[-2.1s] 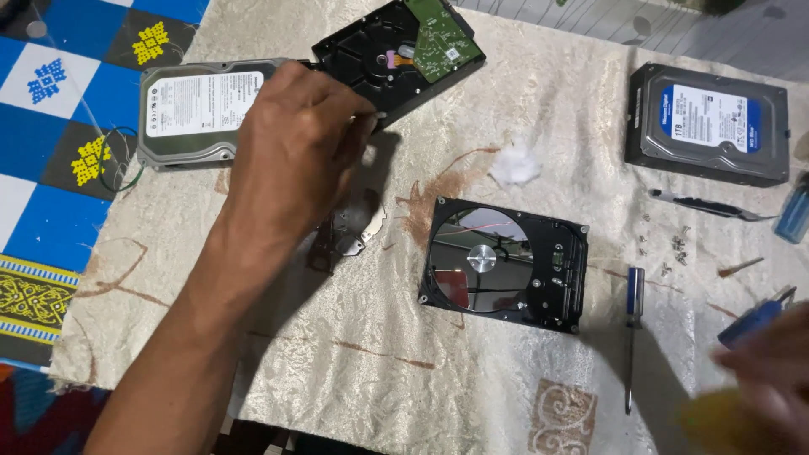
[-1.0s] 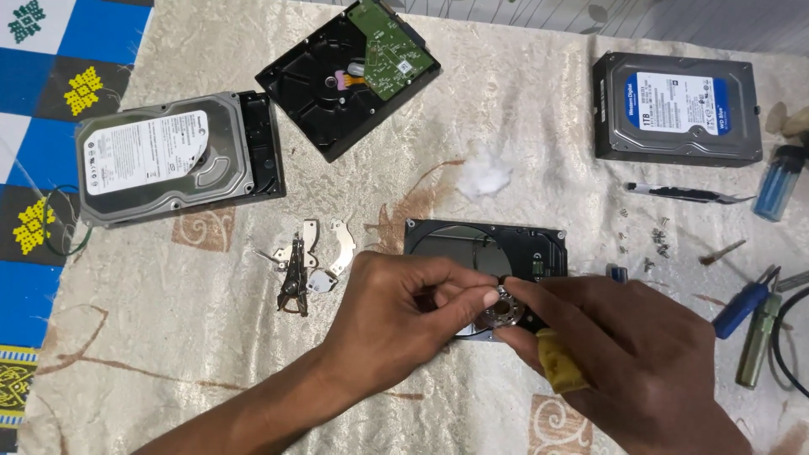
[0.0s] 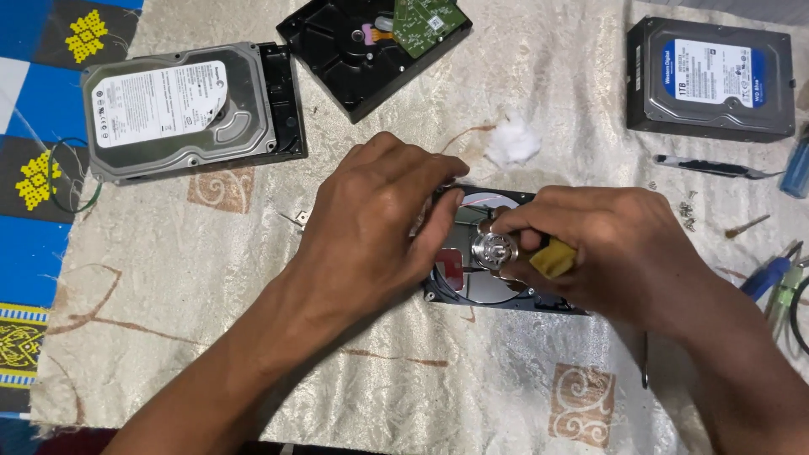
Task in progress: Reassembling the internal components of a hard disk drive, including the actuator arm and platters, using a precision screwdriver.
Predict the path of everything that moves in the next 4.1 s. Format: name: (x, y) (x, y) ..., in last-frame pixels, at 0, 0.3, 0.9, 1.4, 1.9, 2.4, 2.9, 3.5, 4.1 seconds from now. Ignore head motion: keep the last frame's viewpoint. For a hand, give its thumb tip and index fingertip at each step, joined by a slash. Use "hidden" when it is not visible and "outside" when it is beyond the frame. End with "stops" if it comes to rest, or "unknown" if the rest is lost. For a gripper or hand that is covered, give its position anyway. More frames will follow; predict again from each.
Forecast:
yellow cloth: (552, 258) (542, 251) (576, 251) (603, 307) (598, 322) (591, 325) (588, 330) (596, 329) (693, 304)
left hand: (458, 198)/(460, 169) (460, 205)/(464, 182) (469, 242)/(474, 205) (491, 268)/(488, 211) (493, 270)/(483, 228) (486, 264)/(488, 224) (491, 263)/(481, 233) (488, 267)/(479, 232) (493, 262)/(487, 219)
right hand: (506, 272)/(499, 232) (497, 270)/(484, 230) (531, 278)/(507, 219) (536, 288)/(547, 263) (549, 301)/(528, 266) (553, 309)/(530, 269) (553, 315)/(527, 269) (553, 310)/(531, 268) (598, 285)/(605, 250)

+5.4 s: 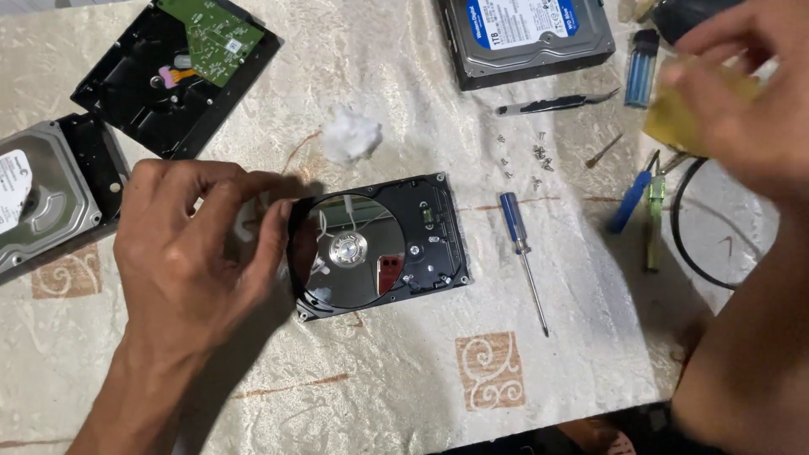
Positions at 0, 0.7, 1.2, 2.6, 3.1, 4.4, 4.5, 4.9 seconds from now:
yellow cloth: (689, 111) (672, 110) stops
long blue-handled screwdriver: (521, 246) (597, 189) (669, 97) (683, 36) (690, 55) (717, 29) (722, 29) (753, 25)
left hand: (280, 199)/(259, 182) (282, 198)/(269, 178) (286, 190)/(264, 170) (246, 156)/(240, 145) (445, 171)/(457, 147) (544, 190)/(557, 174) (545, 186)/(548, 176) (532, 163)/(521, 164)
right hand: (623, 103)/(632, 98) (580, 157)/(613, 181) (704, 46)/(710, 67) (695, 6)/outside (723, 16)/outside outside outside outside/(771, 16)

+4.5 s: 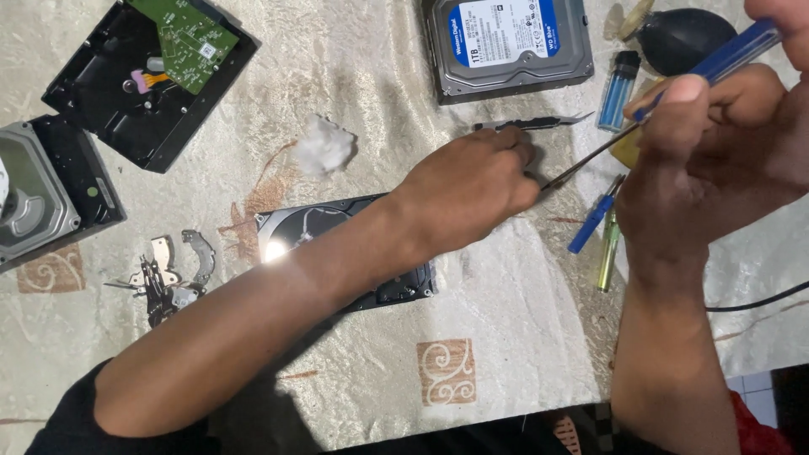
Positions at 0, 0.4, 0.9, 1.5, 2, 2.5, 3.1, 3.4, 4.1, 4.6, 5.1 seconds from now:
long blue-handled screwdriver: (657, 111) (687, 108) (562, 201) (389, 316) (372, 296) (340, 265) (325, 270) (327, 269) (331, 262) (329, 258) (407, 280)
tiny metal screw: hidden hidden (326, 251) (321, 292) (308, 293) hidden hidden hidden hidden hidden hidden
left hand: (510, 207)/(512, 199) (497, 188)/(487, 187) (317, 261)/(319, 263) (317, 295)/(331, 296) (300, 280)/(311, 265) (311, 295)/(306, 241) (307, 290)/(296, 252) (306, 285)/(296, 257) (309, 279)/(296, 249) (303, 281)/(290, 251) (305, 289)/(301, 247)
right hand: (694, 73)/(744, 15) (739, 76)/(706, 99) (605, 172)/(593, 138) (319, 312)/(314, 291) (322, 301)/(315, 284) (322, 292)/(298, 269) (320, 290)/(285, 269) (324, 291)/(289, 272) (322, 290)/(302, 264) (314, 286)/(301, 266) (409, 302)/(379, 248)

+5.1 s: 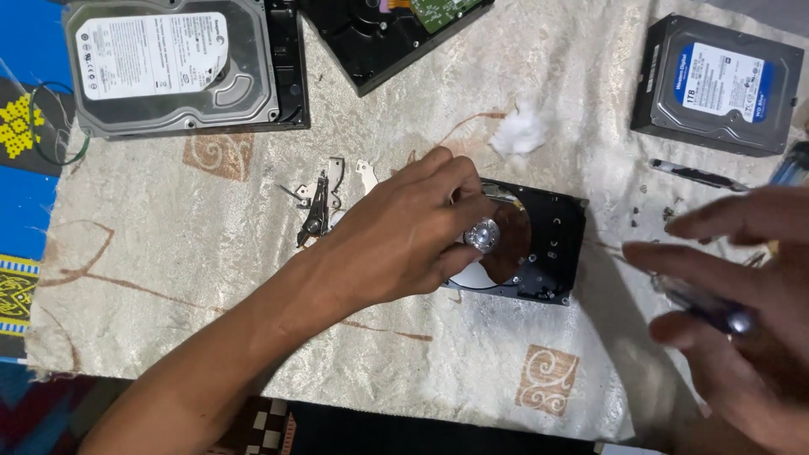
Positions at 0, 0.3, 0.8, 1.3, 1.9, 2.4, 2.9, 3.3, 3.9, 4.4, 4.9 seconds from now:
long blue-handled screwdriver: (676, 288) (600, 278) (584, 274) (574, 278) (563, 258) (573, 245) (558, 268) (598, 253) (567, 257) (572, 257) (566, 262)
left hand: (474, 257)/(494, 216) (483, 263)/(508, 221) (483, 261)/(505, 222) (484, 262)/(498, 223) (487, 257)/(502, 221) (491, 261)/(512, 218) (487, 265)/(502, 223) (487, 254)/(519, 222) (530, 251)/(512, 248) (542, 260)/(535, 243) (536, 270)/(531, 242)
right hand: (667, 309)/(643, 248) (616, 297)/(602, 286) (596, 292)/(587, 286) (582, 291)/(575, 280) (564, 281)/(557, 222) (508, 243)/(618, 256) (542, 289)/(545, 217) (517, 268)/(652, 261) (500, 289)/(578, 214) (527, 281)/(614, 261) (529, 303)/(578, 254)

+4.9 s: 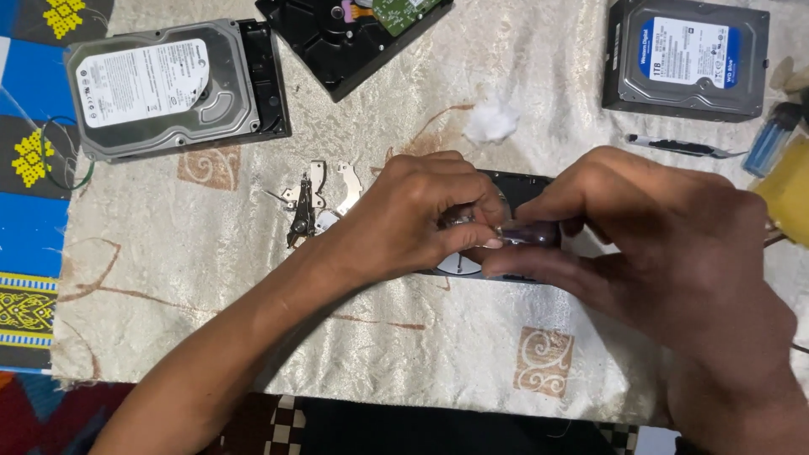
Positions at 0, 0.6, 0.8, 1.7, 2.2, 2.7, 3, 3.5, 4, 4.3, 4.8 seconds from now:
long blue-handled screwdriver: (518, 235) (517, 220) (518, 222) (505, 229) (511, 258) (514, 240) (509, 239) (515, 236) (510, 245) (512, 240) (631, 217)
left hand: (505, 250)/(498, 224) (498, 237)/(496, 223) (500, 244)/(506, 215) (447, 239)/(488, 214) (434, 219)/(473, 207) (444, 224)/(471, 207) (439, 227)/(466, 206) (443, 235)/(465, 215) (446, 236)/(464, 207) (443, 235)/(456, 217) (462, 225)/(454, 208)
right hand: (488, 277)/(528, 226) (493, 269)/(524, 178) (508, 244)/(501, 207) (499, 255)/(504, 210) (519, 252)/(488, 245) (497, 259)/(522, 215) (485, 254)/(529, 216) (505, 261)/(509, 224) (515, 254)/(510, 244) (524, 243)/(521, 218) (643, 229)/(710, 192)

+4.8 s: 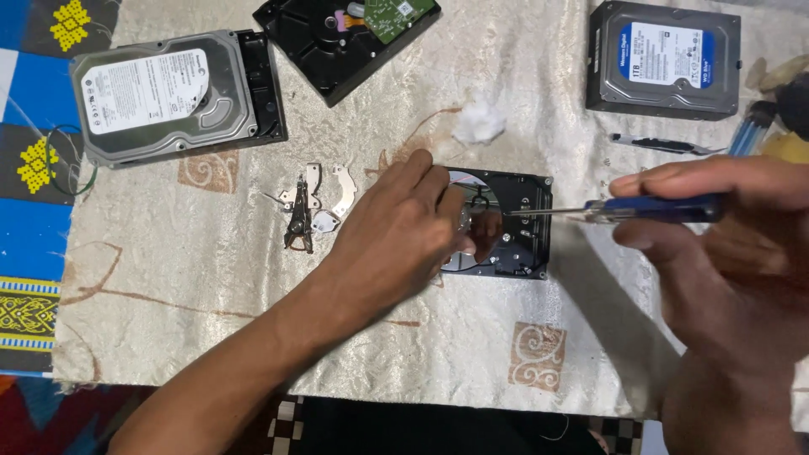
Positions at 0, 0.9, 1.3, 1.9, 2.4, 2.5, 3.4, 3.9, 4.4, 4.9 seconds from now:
long blue-handled screwdriver: (607, 210) (541, 201) (524, 195) (515, 198) (521, 203) (520, 204) (508, 225) (505, 222) (516, 229) (518, 230)
left hand: (451, 224)/(444, 209) (458, 237)/(439, 203) (464, 237)/(436, 201) (450, 234)/(446, 202) (448, 240)/(468, 203) (451, 238)/(470, 204) (420, 255)/(468, 217) (416, 244)/(472, 212) (412, 236)/(472, 212) (416, 229)/(472, 213)
right hand: (618, 221)/(676, 183) (540, 212)/(574, 175) (515, 205)/(549, 172) (511, 208)/(542, 175) (529, 207)/(530, 183) (527, 208)/(532, 186) (512, 223)/(499, 206) (494, 222)/(522, 200) (486, 241)/(545, 210) (498, 232)/(531, 208)

